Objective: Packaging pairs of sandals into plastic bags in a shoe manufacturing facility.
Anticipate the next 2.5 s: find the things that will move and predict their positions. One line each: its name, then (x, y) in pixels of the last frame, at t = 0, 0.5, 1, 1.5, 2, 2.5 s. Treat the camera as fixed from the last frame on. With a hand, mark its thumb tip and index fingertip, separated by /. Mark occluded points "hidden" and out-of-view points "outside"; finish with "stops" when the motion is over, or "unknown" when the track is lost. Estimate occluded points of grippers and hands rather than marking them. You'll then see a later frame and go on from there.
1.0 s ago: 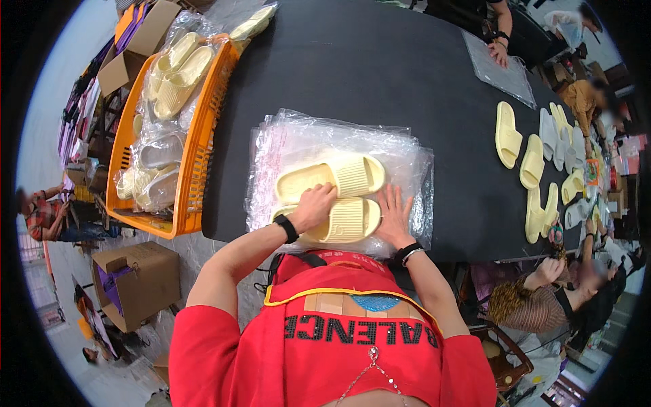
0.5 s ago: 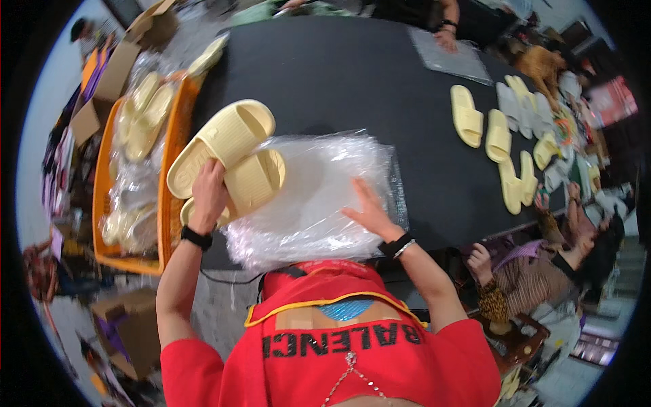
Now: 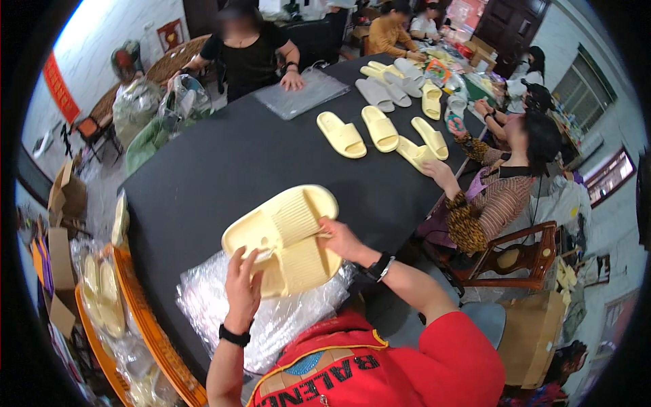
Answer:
pair of pale yellow sandals: (284, 241) (383, 147) stops
stack of clear plastic bags: (262, 302) (262, 302) (260, 294) (271, 289) stops
left hand: (257, 271)/(256, 252) (242, 308)/(237, 298) (224, 327)/(201, 329) (247, 330)/(224, 340) (258, 335)/(254, 336) (257, 334)/(239, 341)
right hand: (317, 238)/(313, 225) (324, 222)/(325, 216) (308, 251)/(322, 235) (315, 256)/(323, 236) (316, 258)/(313, 247) (326, 266)/(319, 262)

